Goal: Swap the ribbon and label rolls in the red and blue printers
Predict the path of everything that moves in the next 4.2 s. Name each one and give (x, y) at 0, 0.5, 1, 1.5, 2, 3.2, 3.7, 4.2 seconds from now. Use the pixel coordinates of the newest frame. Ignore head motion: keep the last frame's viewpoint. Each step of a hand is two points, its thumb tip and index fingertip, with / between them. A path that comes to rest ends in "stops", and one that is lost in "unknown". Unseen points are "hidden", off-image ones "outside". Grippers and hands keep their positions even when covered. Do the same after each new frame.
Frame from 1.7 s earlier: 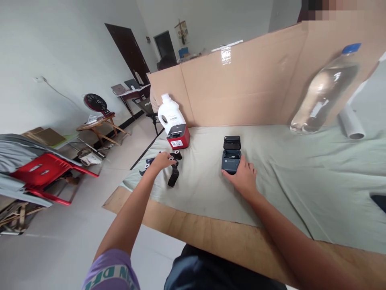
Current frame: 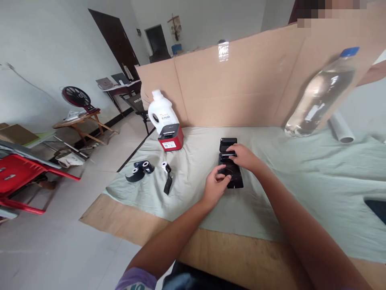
dark blue portable printer: (230, 165) (230, 165) (228, 168) (228, 168) (225, 167) (228, 166) (255, 152) (308, 146)
left hand: (233, 175)/(226, 167) (229, 174)/(224, 169) (229, 177)/(229, 176) (228, 178)/(229, 177) (219, 172)/(220, 166) (224, 173)/(220, 160) (250, 166)/(250, 151) (308, 161)/(298, 144)
right hand: (232, 156)/(226, 152) (231, 156)/(230, 154) (234, 151)/(232, 151) (232, 159)/(232, 152) (231, 161)/(234, 153) (231, 169)/(228, 157) (257, 156)/(259, 143) (305, 148)/(306, 139)

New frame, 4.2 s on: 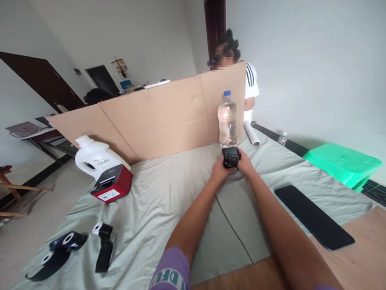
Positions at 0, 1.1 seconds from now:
dark blue portable printer: (230, 157) (220, 160)
right hand: (231, 159)/(231, 151) (114, 193)/(119, 173)

